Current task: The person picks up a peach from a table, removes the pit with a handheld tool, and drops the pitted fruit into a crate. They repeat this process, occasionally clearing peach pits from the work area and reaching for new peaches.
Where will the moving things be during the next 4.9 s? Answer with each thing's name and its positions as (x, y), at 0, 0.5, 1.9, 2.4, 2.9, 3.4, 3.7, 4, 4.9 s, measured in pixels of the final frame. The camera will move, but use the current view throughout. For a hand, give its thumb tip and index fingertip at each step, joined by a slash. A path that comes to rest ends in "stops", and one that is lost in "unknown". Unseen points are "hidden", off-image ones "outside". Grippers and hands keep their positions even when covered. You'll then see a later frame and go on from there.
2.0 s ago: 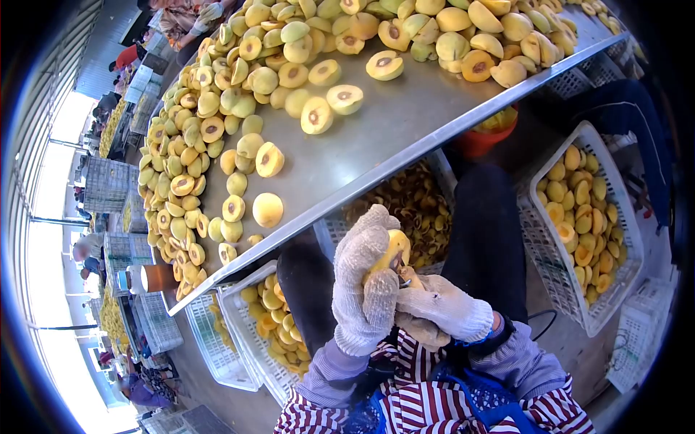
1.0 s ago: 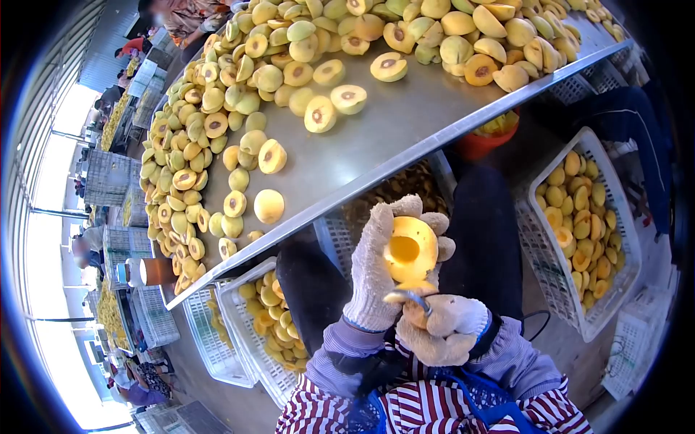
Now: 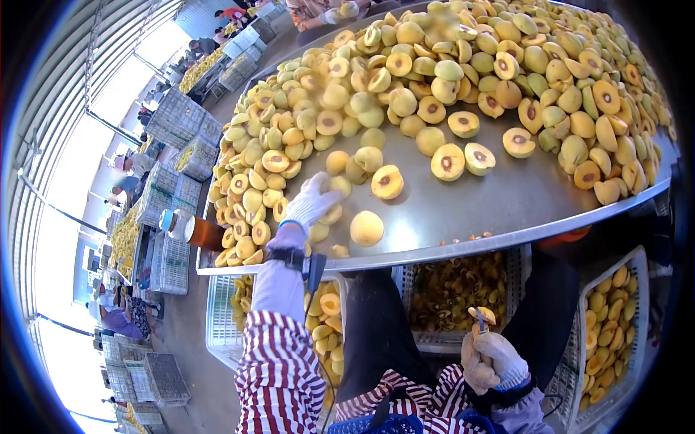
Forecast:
pitting tool with metal loop: (480, 321) (474, 324) (475, 339) (477, 343) (486, 358) (497, 366) (498, 350) (496, 350) (468, 331)
greenish peach half: (339, 187) (380, 184) (460, 306) (484, 328) (498, 337) (500, 343) (515, 336) (517, 331) hidden
large yellow peach half: (367, 228) (367, 228) (367, 228) (367, 228) (367, 228) (367, 228) (367, 228) (367, 228) (395, 224)
left hand: (339, 192)/(322, 177) (383, 182)/(383, 177) (485, 311)/(471, 279) (468, 316)/(483, 290) (504, 341)/(509, 313) (516, 340)/(521, 311) (525, 321)/(530, 320) (518, 308)/(531, 308) (410, 236)/(392, 208)
right hand: (478, 340)/(470, 364) (468, 339)/(466, 362) (461, 351)/(471, 345) (460, 356)/(457, 348) (481, 368)/(482, 395) (501, 356)/(488, 389) (505, 350)/(489, 383) (502, 355)/(486, 380) (461, 345)/(456, 348)

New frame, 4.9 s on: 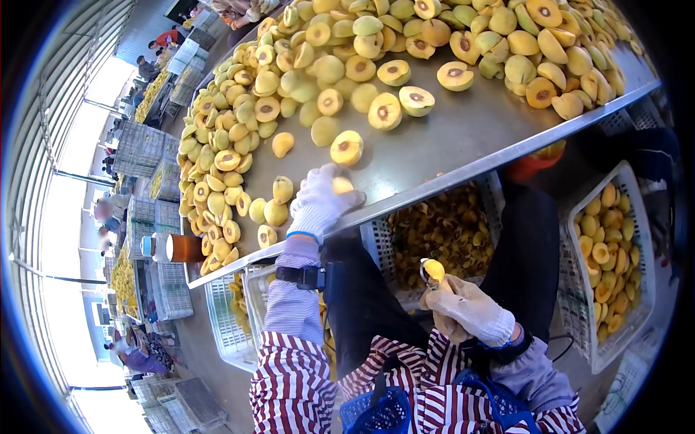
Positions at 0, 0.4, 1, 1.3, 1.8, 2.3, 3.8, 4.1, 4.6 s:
pitting tool with metal loop: (434, 280) (441, 288) (452, 290) (462, 293) (464, 302) (467, 311) (431, 277) (420, 272) (400, 272)
large yellow peach half: (343, 188) (419, 238) (453, 271) (470, 272) (472, 272) (469, 262) hidden hidden hidden
yellow-green peach half: (276, 213) (276, 213) (276, 213) (276, 213) (276, 213) (276, 213) (276, 213) (283, 213) (426, 166)
yellow peach half: hidden hidden hidden hidden hidden hidden (234, 203) (234, 203) (250, 203)
left hand: (359, 196)/(336, 173) (433, 242)/(419, 207) (438, 258)/(451, 231) (470, 249)/(473, 237) (490, 277)/(487, 241) (441, 225)/(472, 227) (243, 275)/(235, 262) (268, 196)/(261, 196) (238, 202)/(229, 203)
right hand: (428, 296)/(428, 301) (428, 306)/(439, 292) (437, 306)/(436, 300) (451, 305)/(449, 324) (469, 293)/(473, 338) (481, 293)/(466, 335) (434, 288)/(435, 317) (425, 289)/(423, 312) (401, 287)/(406, 307)

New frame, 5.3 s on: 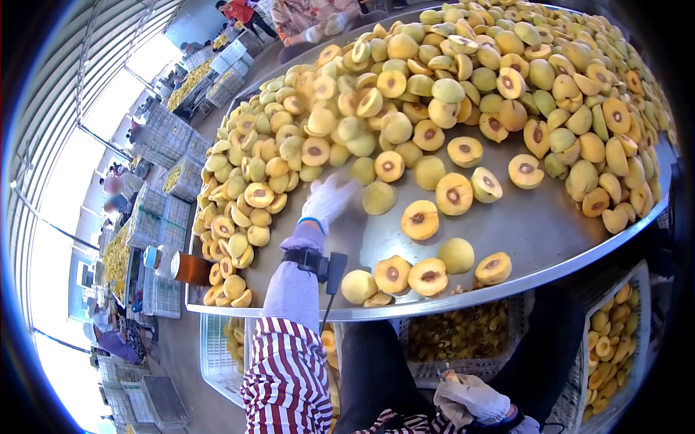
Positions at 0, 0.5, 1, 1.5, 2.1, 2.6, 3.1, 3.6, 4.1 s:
pitting tool with metal loop: (448, 375) (456, 378) (460, 383) (471, 393) (470, 396) (477, 403) (489, 413) (492, 411) (484, 392)
yellow peach half: hidden (306, 285) (357, 272) (448, 372) (484, 398) (496, 397) (506, 402) (515, 406) hidden
left hand: (352, 183)/(342, 176) (320, 261)/(308, 237) (366, 276)/(352, 261) (420, 344)/(459, 331) (473, 379)/(495, 360) (493, 402)/(498, 357) (519, 392)/(523, 377) (511, 376)/(525, 372) (345, 333)/(334, 319)
right hand: (440, 388)/(440, 404) (445, 391)/(444, 404) (449, 399)/(451, 402) (457, 411)/(453, 399) (457, 414)/(465, 396) (462, 418)/(458, 422) (485, 416)/outside (500, 417)/outside (480, 409)/(477, 427)

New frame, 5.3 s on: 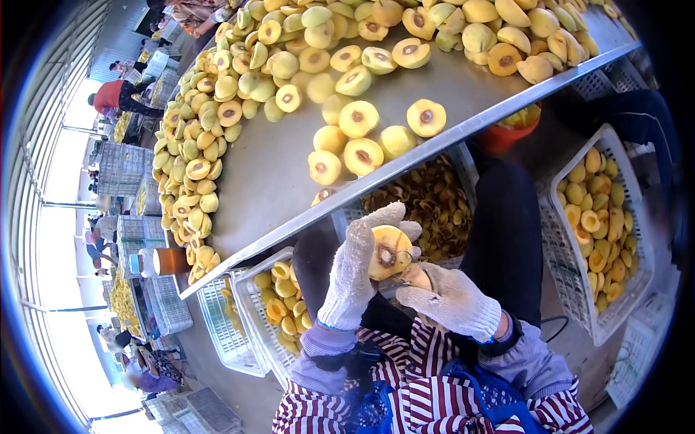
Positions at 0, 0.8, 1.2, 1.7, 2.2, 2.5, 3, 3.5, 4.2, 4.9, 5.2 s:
pitting tool with metal loop: (413, 273) (419, 268) (418, 269) (424, 280) (421, 283) (421, 287) (423, 304) (405, 268) (411, 264) (425, 265) (426, 271)
pale yellow peach half: (389, 252) (384, 248) (399, 251) (423, 255) (428, 258) (424, 267) (418, 246) hidden hidden hidden hidden
yellow peach half: (324, 167) (324, 167) (324, 167) (324, 167) (324, 167) (324, 167) (324, 167) (324, 167) (382, 232) (416, 240) (427, 244)
left hand: (357, 226)/(398, 211) (380, 247)/(381, 215) (373, 243)/(383, 214) (413, 240)/(418, 225) (407, 236)/(423, 225) (408, 245)/(441, 229) (385, 211)/(426, 205) (288, 241)/(269, 224) (351, 213)/(377, 191) (384, 231)/(409, 197) (400, 228)/(416, 205)
right hand: (397, 296)/(404, 285) (403, 284)/(406, 279) (399, 286)/(403, 280) (414, 294)/(422, 320) (423, 287)/(444, 328) (425, 291)/(447, 332) (433, 297)/(433, 329) (405, 286)/(403, 304) (394, 286)/(393, 276) (404, 283)/(402, 284) (406, 288)/(410, 303)

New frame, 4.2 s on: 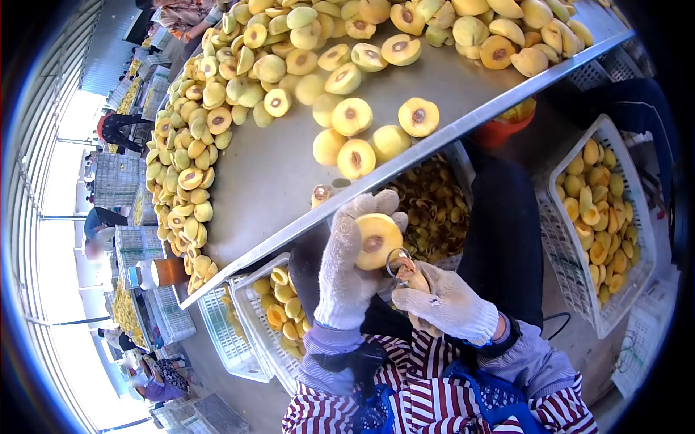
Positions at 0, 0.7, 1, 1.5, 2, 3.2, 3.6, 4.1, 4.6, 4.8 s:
pitting tool with metal loop: (408, 271) (422, 273) (424, 279) (452, 240) (420, 271) (422, 282) (420, 289) (426, 279) (428, 292) (429, 297)
yellow peach half: (376, 241) (414, 251) (426, 253) (411, 253) (403, 250) (409, 267) (409, 268) (396, 258) (414, 302) (421, 288)
left hand: (342, 224)/(369, 198) (377, 245)/(402, 205) (393, 240)/(411, 212) (421, 255)/(397, 213) (369, 239)/(383, 211) (368, 258)/(406, 220) (380, 235)/(420, 227) (419, 248)/(410, 218) (439, 284)/(444, 248) (399, 249)/(436, 230)
right hand: (391, 296)/(390, 284) (400, 293)/(399, 292) (403, 298)/(408, 312) (432, 262)/(423, 264) (403, 292)/(399, 284) (404, 305)/(405, 300) (403, 313)/(408, 317) (415, 292)/(422, 312) (441, 277)/(423, 289) (436, 290)/(417, 318)

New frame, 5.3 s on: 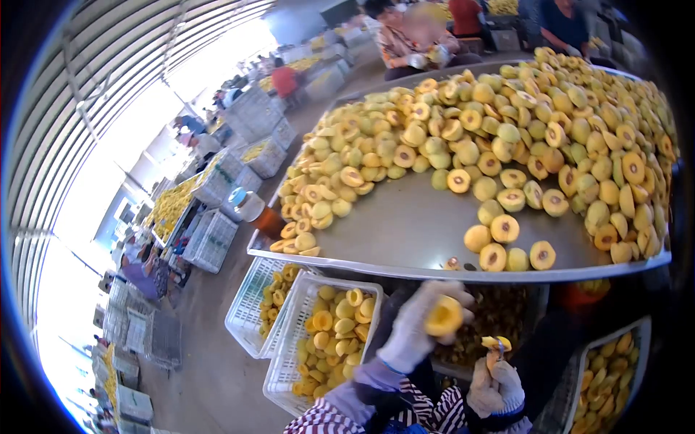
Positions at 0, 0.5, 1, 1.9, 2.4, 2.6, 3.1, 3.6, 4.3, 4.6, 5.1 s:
pitting tool with metal loop: (496, 357) (488, 343) (490, 348) (493, 349) (497, 356) (496, 353) (503, 362) (513, 349) (509, 342) (507, 343) (507, 351)
yellow peach half: (493, 257) (493, 255) (488, 309) (491, 332) (504, 338) (505, 334) hidden hidden hidden hidden hidden
orange-yellow peach half: (478, 239) (478, 239) (478, 239) (478, 239) (478, 239) (478, 239) (478, 239) (478, 239) (494, 262) (499, 322) (510, 332)
left hand: (438, 289)/(455, 292) (497, 260)/(483, 244) (499, 314)/(505, 292) (495, 303)/(506, 308) (519, 315)/(516, 314) (514, 305)/(520, 307) (526, 337)/(529, 324) (424, 280)/(417, 266) (508, 239)/(510, 244) (511, 286)/(524, 296) (529, 309)/(530, 303)
right hand: (502, 363)/(485, 382) (480, 353)/(475, 361) (482, 351)/(487, 357) (481, 354)/(484, 354) (485, 359)/(474, 361) (485, 356)/(478, 357) (500, 369)/(497, 389) (508, 363)/(502, 382) (501, 349)/(490, 356) (496, 347)/(491, 348) (496, 351)/(489, 355)

